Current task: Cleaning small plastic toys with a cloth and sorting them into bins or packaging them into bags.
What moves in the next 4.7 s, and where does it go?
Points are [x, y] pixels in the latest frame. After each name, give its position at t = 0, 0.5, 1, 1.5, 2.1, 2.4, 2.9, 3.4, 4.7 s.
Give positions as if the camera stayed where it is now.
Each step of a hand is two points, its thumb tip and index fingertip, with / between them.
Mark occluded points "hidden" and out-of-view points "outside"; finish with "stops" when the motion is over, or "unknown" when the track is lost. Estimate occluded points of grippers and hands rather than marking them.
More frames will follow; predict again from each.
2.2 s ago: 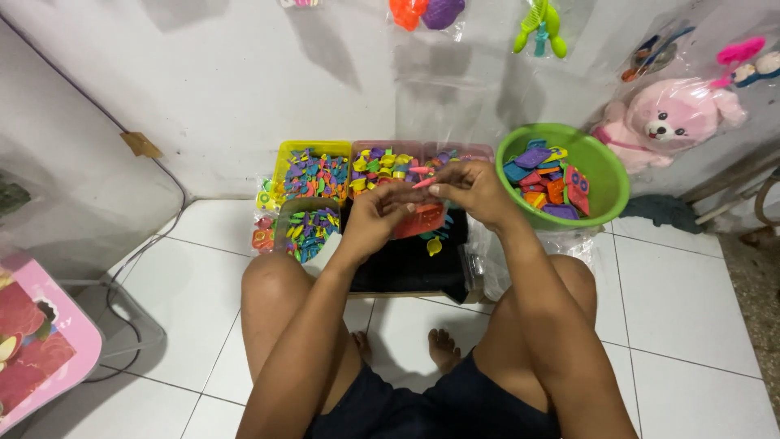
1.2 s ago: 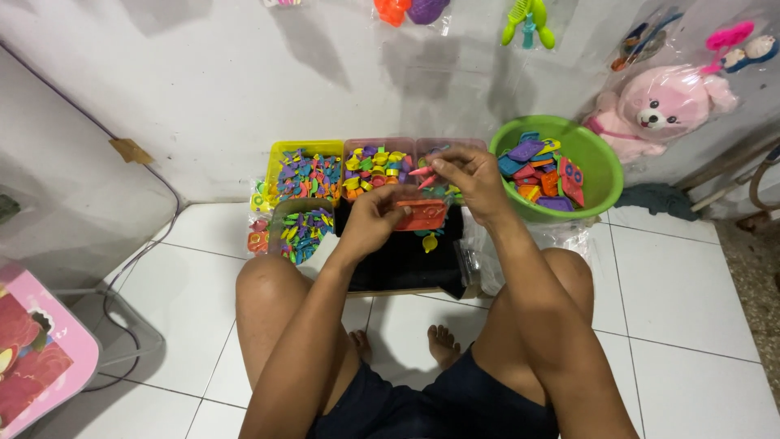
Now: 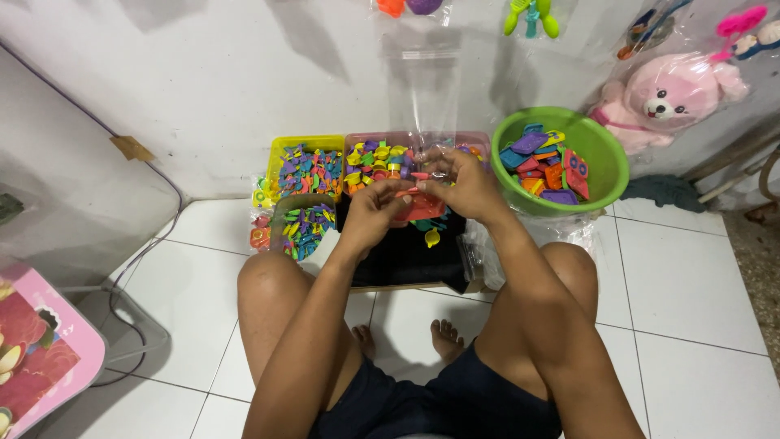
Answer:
clear plastic bag with red and pink toys: [422, 144] [419, 146] [405, 134] [408, 140] [419, 134] [419, 133] [421, 131] [422, 131] [421, 148]
left hand: [412, 199]/[410, 185] [408, 194]/[409, 189] [404, 191]/[407, 181] [400, 192]/[405, 180] [400, 196]/[408, 181] [400, 195]/[406, 180] [399, 193]/[407, 177] [400, 188]/[401, 177] [412, 192]/[404, 188]
right hand: [418, 188]/[422, 157] [422, 173]/[430, 147] [421, 174]/[425, 163] [422, 168]/[428, 174] [418, 171]/[423, 165] [420, 172]/[422, 165] [417, 179]/[420, 167] [421, 164]/[425, 161] [419, 171]/[417, 160]

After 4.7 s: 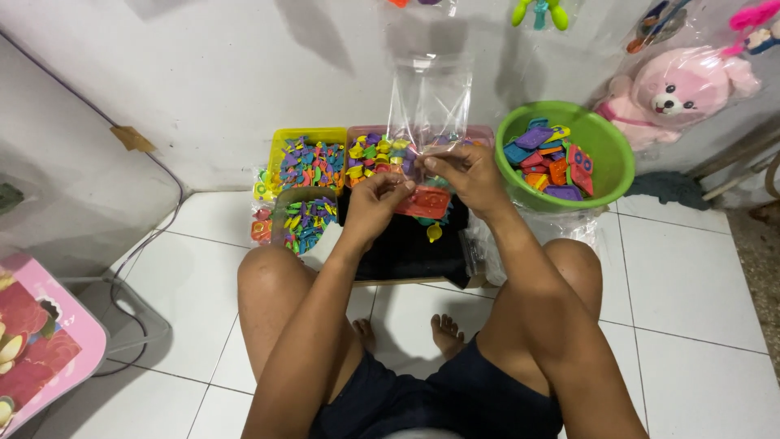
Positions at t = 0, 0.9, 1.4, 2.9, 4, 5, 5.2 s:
clear plastic bag with red and pink toys: [427, 140] [392, 189] [359, 171] [417, 195] [413, 188] [432, 184] [437, 178]
pair of green toy utensils: hidden hidden [407, 209] [443, 152] [428, 180] [440, 174] [445, 173]
left hand: [416, 185]/[408, 181] [376, 165]/[385, 152] [350, 164]/[356, 154] [414, 188]/[416, 180] [402, 180]/[407, 169] [419, 216]/[422, 178] [422, 225]/[431, 192]
right hand: [424, 163]/[422, 152] [417, 216]/[412, 190] [405, 216]/[413, 212] [446, 156]/[455, 138] [439, 161]/[453, 119] [444, 158]/[446, 159] [449, 155]/[452, 155]

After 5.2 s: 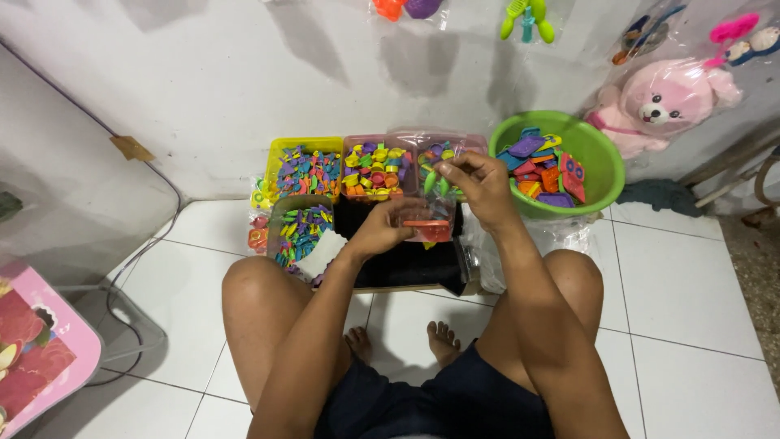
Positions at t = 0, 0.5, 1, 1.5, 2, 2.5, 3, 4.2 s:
clear plastic bag with red and pink toys: [429, 189] [435, 189] [417, 170] [392, 150] [392, 154] [384, 161] [378, 160] [387, 161]
pair of green toy utensils: [436, 184] [438, 190] [421, 199] [413, 188] [414, 184] [407, 177] [406, 181] [406, 198]
left hand: [414, 236]/[424, 203] [414, 232]/[429, 216] [409, 218]/[416, 199] [404, 203]/[404, 191] [405, 198]/[409, 193] [396, 185]/[405, 186] [397, 186]/[398, 181] [399, 189]/[397, 181]
right hand: [440, 167]/[443, 167] [445, 164]/[444, 162] [436, 184]/[437, 168] [429, 196]/[426, 186] [430, 192]/[425, 181] [420, 184]/[424, 172] [424, 183]/[422, 170] [415, 188]/[415, 174]

